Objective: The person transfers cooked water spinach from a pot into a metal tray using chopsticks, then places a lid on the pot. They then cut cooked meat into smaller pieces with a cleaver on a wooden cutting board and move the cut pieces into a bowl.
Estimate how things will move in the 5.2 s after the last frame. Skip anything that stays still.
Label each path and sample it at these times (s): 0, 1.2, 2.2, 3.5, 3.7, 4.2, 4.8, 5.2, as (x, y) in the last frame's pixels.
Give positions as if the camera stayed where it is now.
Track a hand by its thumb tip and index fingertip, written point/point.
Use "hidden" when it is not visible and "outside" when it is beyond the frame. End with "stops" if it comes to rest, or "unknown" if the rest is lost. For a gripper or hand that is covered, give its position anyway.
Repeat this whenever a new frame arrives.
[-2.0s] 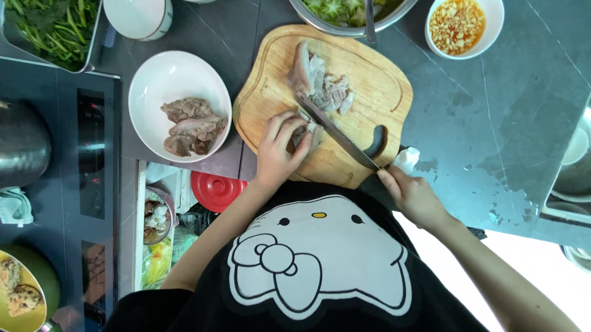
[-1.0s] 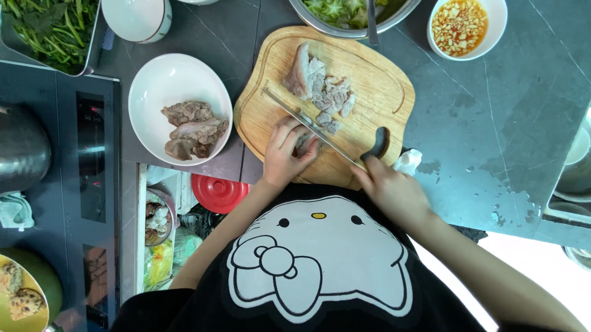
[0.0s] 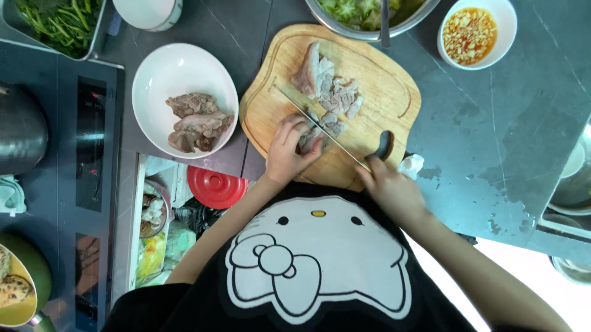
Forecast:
wooden-handled knife: (332, 137) (313, 127) (309, 122) (354, 154) (353, 159) (328, 138) (346, 155) (335, 135)
right hand: (358, 173)/(373, 162) (343, 167)/(365, 169) (338, 157)/(355, 150) (388, 188)/(400, 188) (388, 198)/(406, 198) (353, 174)/(374, 172) (376, 191)/(394, 191) (369, 171)/(379, 163)

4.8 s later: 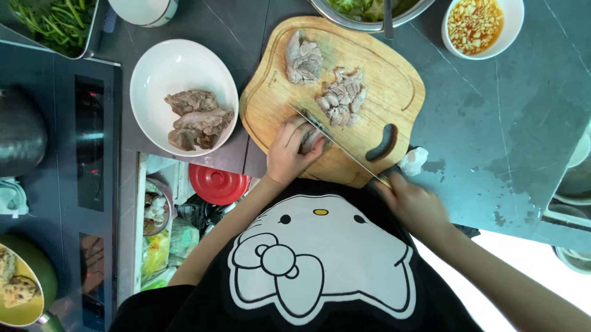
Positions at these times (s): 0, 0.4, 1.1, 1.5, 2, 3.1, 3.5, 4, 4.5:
wooden-handled knife: (346, 151) (336, 131) (349, 156) (328, 139) (329, 140) (342, 155) (318, 136) (307, 126) (348, 136)
left hand: (320, 141)/(312, 127) (321, 142)/(309, 124) (320, 146)/(313, 130) (319, 144)/(311, 130) (319, 144)/(310, 132) (316, 152)/(307, 134) (315, 148)/(308, 135) (315, 150)/(306, 135) (322, 153)/(306, 135)
right hand: (377, 188)/(396, 188) (370, 168)/(380, 160) (384, 194)/(404, 196) (360, 175)/(381, 176) (360, 172)/(377, 167) (379, 196)/(400, 197) (351, 168)/(369, 167) (341, 158)/(358, 155) (383, 175)/(394, 179)

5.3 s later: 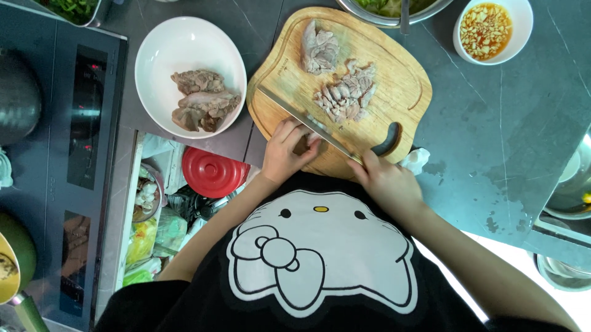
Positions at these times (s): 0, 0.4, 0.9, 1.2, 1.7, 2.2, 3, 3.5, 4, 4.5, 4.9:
wooden-handled knife: (316, 129) (308, 121) (335, 128) (344, 137) (345, 147) (342, 141) (345, 123) (353, 125) (362, 138) (360, 148) (351, 139)
small cooked meat chunk: (311, 138) (313, 137) (315, 133) (317, 141) (313, 135) (313, 129) (311, 128) (318, 120) (321, 124) stops
left hand: (315, 144)/(311, 128) (316, 142)/(310, 130) (318, 143)/(312, 130) (322, 150)/(314, 134) (322, 145)/(315, 130) (315, 138)/(316, 129) (315, 137)/(306, 122) (323, 136)/(318, 128) (324, 137)/(318, 124) (326, 139)/(326, 128) (324, 138)/(325, 129)
right hand: (352, 167)/(372, 168) (339, 153)/(359, 152) (371, 167)/(380, 165) (380, 177)/(388, 177) (383, 188)/(405, 190) (376, 172)/(388, 162) (380, 162)/(386, 159) (389, 169)/(398, 174) (393, 184)/(403, 189) (390, 190)/(411, 196) (382, 179)/(400, 181)

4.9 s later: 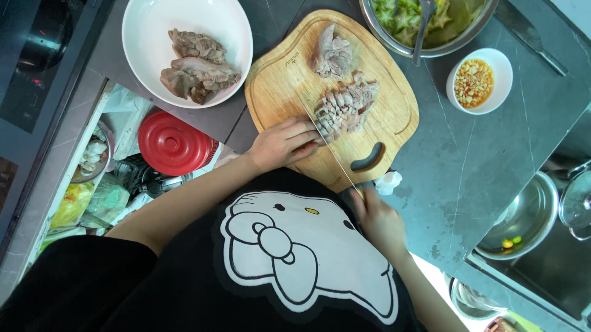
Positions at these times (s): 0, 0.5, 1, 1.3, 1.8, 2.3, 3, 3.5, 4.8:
wooden-handled knife: (332, 153) (339, 154) (342, 143) (339, 156) (339, 163) (323, 140) (330, 142) (389, 151) (355, 188)
pile of sliced meat: (347, 106) (347, 106) (347, 106) (347, 106) (347, 106) (347, 106) (347, 106) (349, 110) (366, 132)
left hand: (315, 146)/(320, 137) (314, 143)/(318, 133) (314, 142)/(315, 134) (310, 146)/(324, 137) (317, 144)/(324, 136) (318, 144)/(324, 135) (320, 141)/(320, 135) (318, 126)/(322, 110) (344, 134)/(362, 120)
right hand: (353, 197)/(367, 202) (359, 198)/(369, 200) (363, 187)/(367, 197) (361, 203)/(368, 210) (356, 207)/(363, 217) (342, 182)/(355, 182) (348, 181)/(359, 179) (399, 193)/(380, 208) (377, 209)/(359, 236)

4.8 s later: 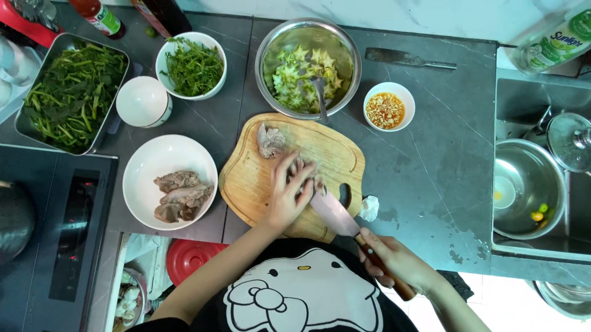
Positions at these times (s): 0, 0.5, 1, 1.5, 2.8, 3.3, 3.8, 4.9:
wooden-handled knife: (340, 219) (336, 119) (351, 163) (333, 179) (361, 119) (322, 169) (323, 175) (313, 204)
cooked meat chunk with skin: (271, 140) (271, 140) (271, 140) (271, 140) (271, 140) (265, 135) (263, 177) (278, 180)
pile of sliced meat: (305, 175) (302, 74) (293, 81) stops
left hand: (311, 182)/(314, 167) (295, 45)/(297, 30) (281, 163)/(282, 153) (283, 196)/(270, 162) (280, 73)/(270, 53) (265, 137)/(245, 121) (258, 180)/(262, 166) (276, 196)/(276, 171)
right hand: (365, 228)/(366, 259) (354, 148)/(338, 160) (388, 208)/(368, 215) (363, 203)/(355, 216) (378, 158)/(365, 161) (344, 220)/(333, 214) (341, 223)/(338, 219) (337, 227)/(341, 227)

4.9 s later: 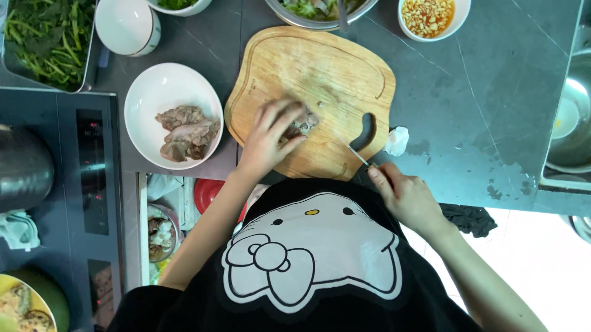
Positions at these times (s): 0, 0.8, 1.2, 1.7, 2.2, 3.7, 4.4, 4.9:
wooden-handled knife: (347, 146) (314, 133) (333, 152) (335, 157) (333, 149) (299, 121) (314, 140) (329, 121)
left hand: (303, 138)/(301, 109) (297, 131)/(297, 116) (297, 130)/(297, 117) (296, 131)/(296, 118) (296, 129)/(295, 118) (294, 133)/(295, 117) (293, 132)/(294, 116) (295, 127)/(294, 113)
right hand: (374, 172)/(379, 171) (341, 170)/(355, 167) (364, 193)/(376, 189) (368, 197)/(378, 194) (363, 184)/(375, 177) (324, 157)/(337, 155) (336, 176)/(344, 170) (353, 159)/(349, 176)

